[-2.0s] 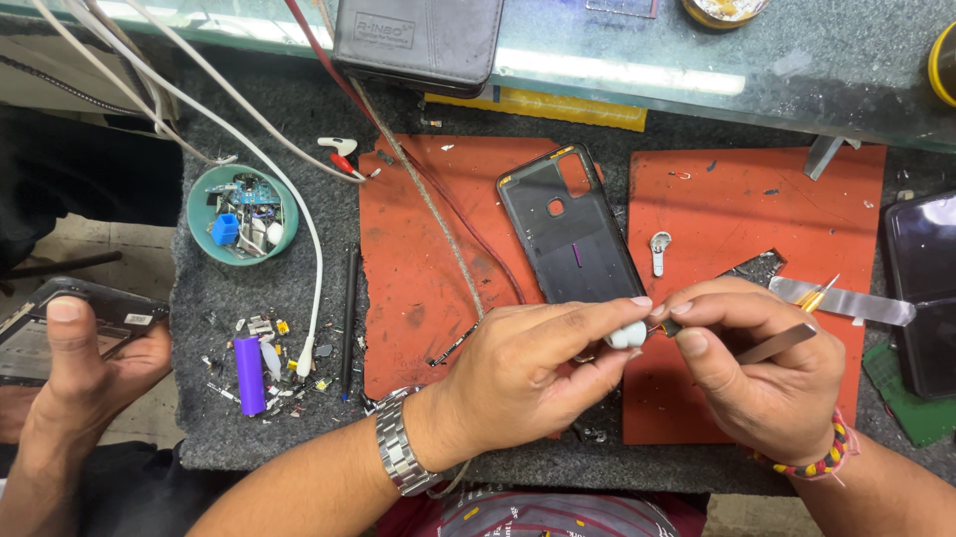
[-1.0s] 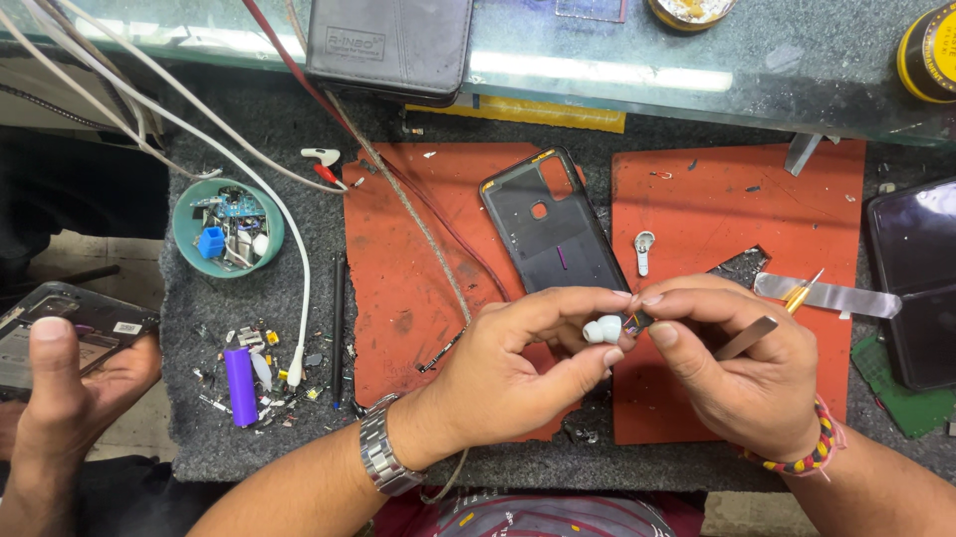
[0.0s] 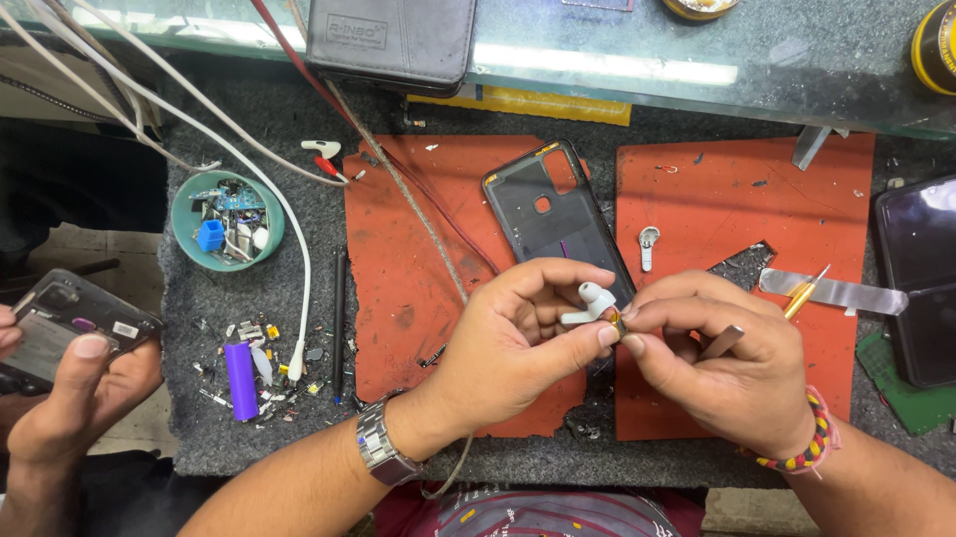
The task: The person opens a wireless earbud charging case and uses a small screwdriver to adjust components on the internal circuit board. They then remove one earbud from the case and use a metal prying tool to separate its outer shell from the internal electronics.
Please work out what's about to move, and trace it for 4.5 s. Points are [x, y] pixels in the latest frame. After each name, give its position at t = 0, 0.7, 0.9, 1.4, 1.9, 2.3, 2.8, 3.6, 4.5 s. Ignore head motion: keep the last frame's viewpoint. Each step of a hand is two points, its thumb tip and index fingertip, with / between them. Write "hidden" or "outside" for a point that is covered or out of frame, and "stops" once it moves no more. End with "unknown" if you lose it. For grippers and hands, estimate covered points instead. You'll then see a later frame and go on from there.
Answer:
white wireless earbud: [595, 304] [604, 316] [613, 319] [627, 316] [623, 318] [621, 319] [605, 319] [605, 313] [607, 308]
metal tweezers: [719, 345] [734, 355] [751, 363] [762, 356] [759, 357] [755, 352] [744, 355] [715, 360] [695, 358]
left hand: [599, 335]/[607, 281] [605, 351]/[618, 291] [605, 352]/[619, 300] [598, 328]/[632, 304] [605, 343]/[637, 290] [596, 332]/[631, 284] [612, 356]/[624, 292] [601, 341]/[581, 247] [596, 335]/[570, 237]
right hand: [638, 343]/[637, 326] [647, 341]/[654, 323] [658, 342]/[666, 326] [671, 339]/[681, 323] [670, 341]/[678, 323] [662, 342]/[670, 322] [650, 351]/[663, 331] [634, 338]/[640, 322] [631, 329]/[634, 316]

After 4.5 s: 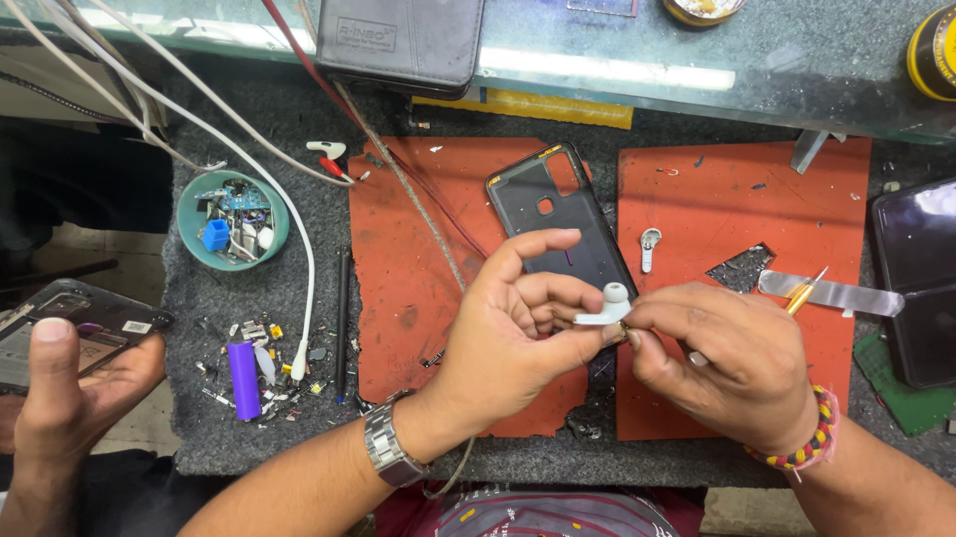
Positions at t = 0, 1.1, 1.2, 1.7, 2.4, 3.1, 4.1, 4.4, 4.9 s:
white wireless earbud: [609, 309] [607, 299] [611, 303] [625, 328] [647, 297] [635, 277] [627, 313] [627, 313] [620, 299]
metal tweezers: [696, 358] [696, 343] [697, 345] [697, 334] [725, 303] [717, 306] [693, 326] [688, 319] [714, 321]
left hand: [599, 335]/[573, 238] [595, 330]/[570, 237] [597, 332]/[571, 236] [605, 337]/[583, 246] [613, 317]/[595, 226] [611, 312]/[588, 215] [607, 322]/[587, 235] [611, 326]/[587, 236] [604, 327]/[580, 229]
right hand: [633, 329]/[636, 317] [636, 329]/[636, 319] [635, 331]/[635, 317] [640, 335]/[634, 317] [658, 304]/[655, 288] [655, 304]/[648, 287] [639, 320]/[644, 304] [638, 321]/[638, 303] [648, 321]/[642, 313]

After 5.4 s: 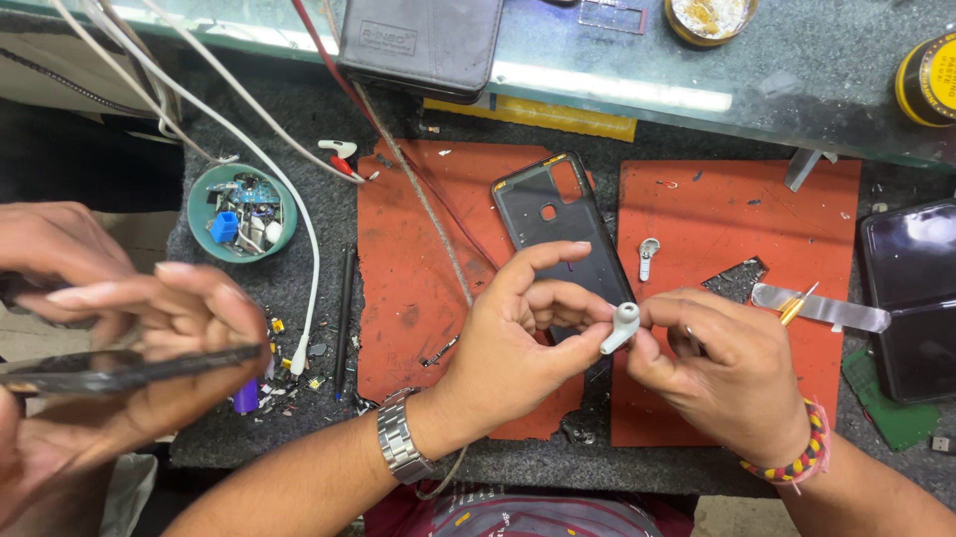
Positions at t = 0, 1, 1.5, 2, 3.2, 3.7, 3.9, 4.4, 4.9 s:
white wireless earbud: [621, 325] [602, 311] [608, 318] [606, 311] [570, 252] [586, 278] [594, 287] [600, 299] [595, 287]
metal tweezers: [692, 340] [693, 339] [683, 350] [688, 328] [659, 287] [705, 329] [707, 330] [709, 300] [715, 298]
left hand: [605, 332]/[585, 250] [594, 337]/[573, 242] [598, 341]/[576, 242] [601, 336]/[578, 235] [578, 277]/[565, 206] [583, 305]/[569, 222] [582, 315]/[566, 228] stops
right hand: [631, 334]/[637, 316] [631, 332]/[631, 314] [619, 338]/[629, 316] [629, 328]/[629, 299] [582, 301]/[569, 257] [622, 318]/[631, 291] [623, 320]/[639, 291] [624, 315]/[672, 302] [634, 310]/[668, 297]

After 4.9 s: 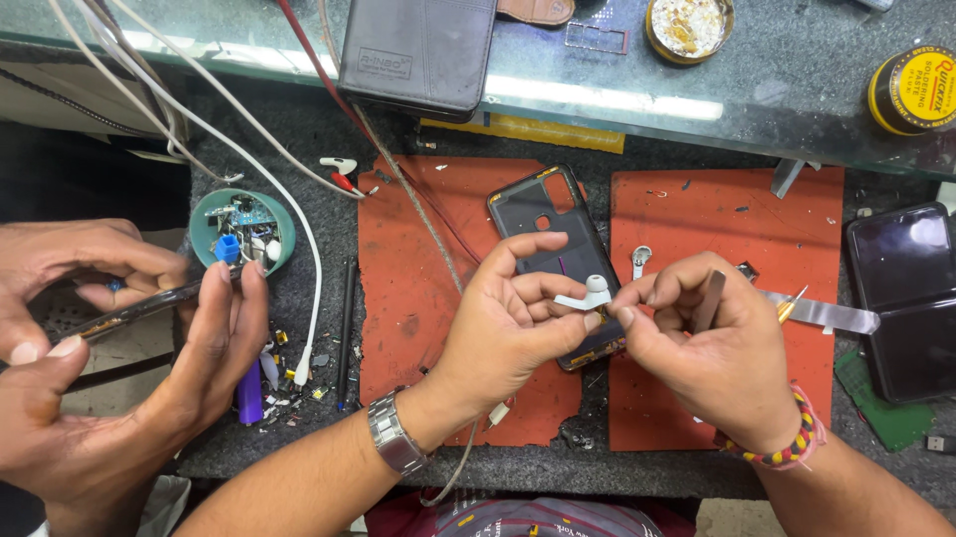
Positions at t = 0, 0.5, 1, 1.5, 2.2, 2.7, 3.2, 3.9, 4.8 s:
white wireless earbud: [590, 295] [597, 311] [600, 319] [600, 319] [591, 301] [600, 314] [601, 309] [596, 301] [609, 312]
metal tweezers: [707, 304] [695, 337] [688, 330] [699, 306] [701, 330] [690, 328] [691, 310] [706, 317] [683, 318]
left hand: [580, 323]/[561, 241] [580, 332]/[559, 243] [590, 341]/[562, 249] [591, 343]/[564, 247] [574, 325]/[551, 239] [583, 338]/[561, 248] [582, 336]/[560, 247] [579, 329]/[557, 242] [593, 337]/[568, 252]
right hand: [629, 317]/[661, 304] [619, 321]/[664, 312] [617, 325]/[672, 315] [621, 324]/[674, 302] [618, 331]/[660, 298] [618, 326]/[667, 311] [617, 328]/[670, 310] [625, 331]/[683, 313] [618, 328]/[668, 313]

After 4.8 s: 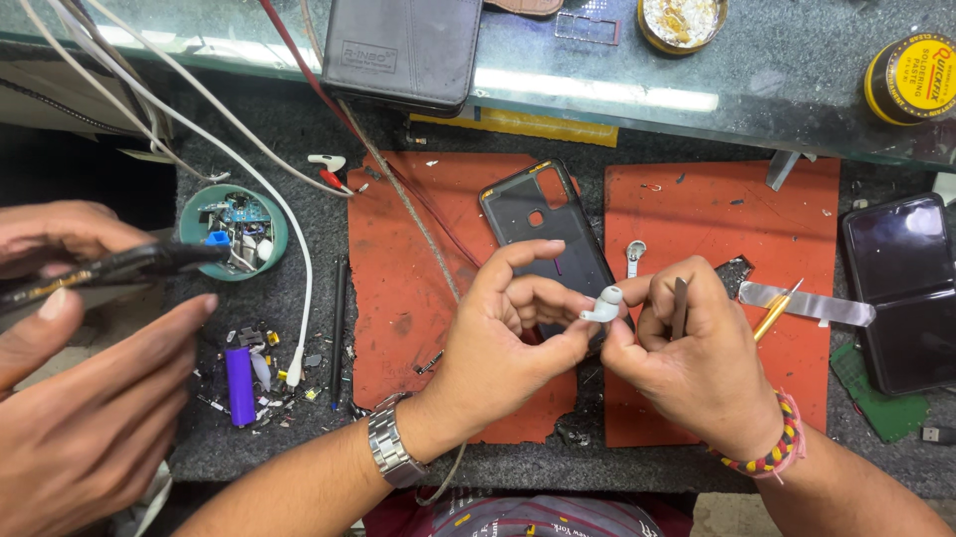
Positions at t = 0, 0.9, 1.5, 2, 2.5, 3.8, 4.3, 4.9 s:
white wireless earbud: [603, 307] [530, 253] [451, 210] [423, 198] [552, 268] [591, 318] [588, 315] [575, 306]
metal tweezers: [678, 312] [777, 218] hidden hidden [704, 327] [681, 323] [697, 312] [689, 316]
left hand: [588, 332]/[562, 247] [539, 279]/[505, 212] [468, 232]/[434, 184] [444, 220]/[408, 172] [553, 297]/[530, 227] [582, 341]/[549, 240] [579, 338]/[552, 247] [576, 328]/[547, 251]
right hand: [613, 323]/[664, 307] [704, 234]/[714, 214] [567, 344]/[552, 271] [589, 326]/[585, 297] [624, 317]/[633, 294] [609, 324]/[666, 317] [614, 326]/[673, 307] [619, 324]/[674, 295]

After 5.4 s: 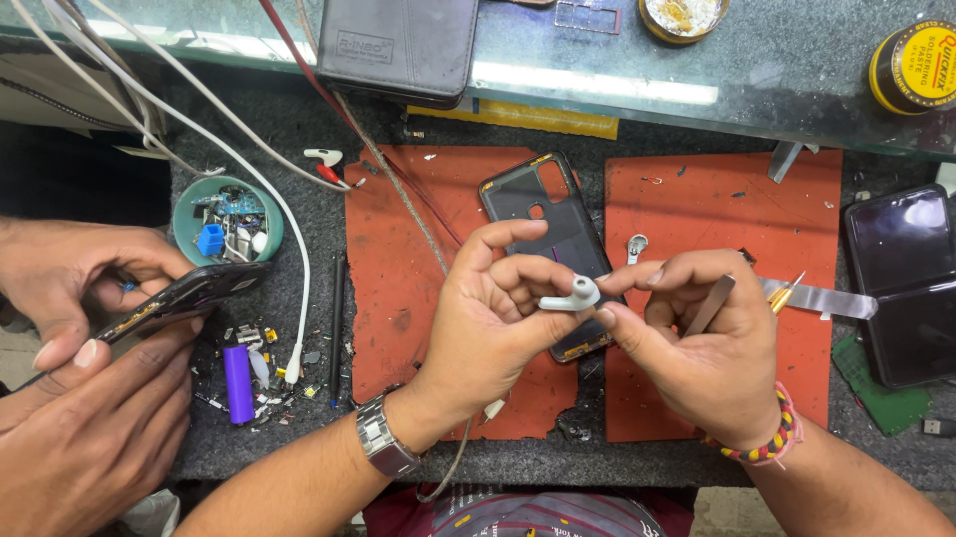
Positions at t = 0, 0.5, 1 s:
white wireless earbud: [577, 297] [584, 284] [587, 272]
left hand: [573, 313]/[542, 229] [578, 315]/[580, 257] [563, 293]/[581, 273]
right hand: [616, 317]/[666, 283] [627, 312]/[657, 275] [608, 317]/[641, 280]

